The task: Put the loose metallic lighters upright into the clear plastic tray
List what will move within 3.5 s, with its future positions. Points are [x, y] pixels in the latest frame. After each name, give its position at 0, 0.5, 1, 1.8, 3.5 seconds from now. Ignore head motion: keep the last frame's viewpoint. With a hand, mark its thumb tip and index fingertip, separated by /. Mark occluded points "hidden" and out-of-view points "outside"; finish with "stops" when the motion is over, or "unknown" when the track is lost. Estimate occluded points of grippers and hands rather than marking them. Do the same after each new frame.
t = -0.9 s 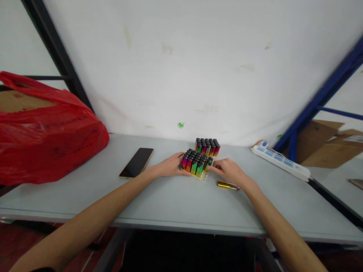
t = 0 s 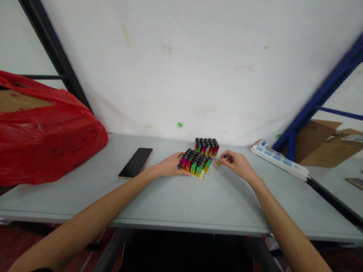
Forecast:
gold metallic lighter: [223, 159] [221, 158] [218, 159] [216, 158] hidden
clear plastic tray of lighters: [195, 165] [196, 166] [195, 165] [195, 165] [205, 159]
left hand: [190, 176]/[193, 160] [190, 176]/[193, 159] [190, 176]/[193, 159] [191, 176]/[193, 159] [205, 170]/[201, 157]
right hand: [218, 159]/[220, 159] [216, 154]/[220, 162] [213, 157]/[215, 166] [213, 157]/[213, 160] [227, 150]/[224, 153]

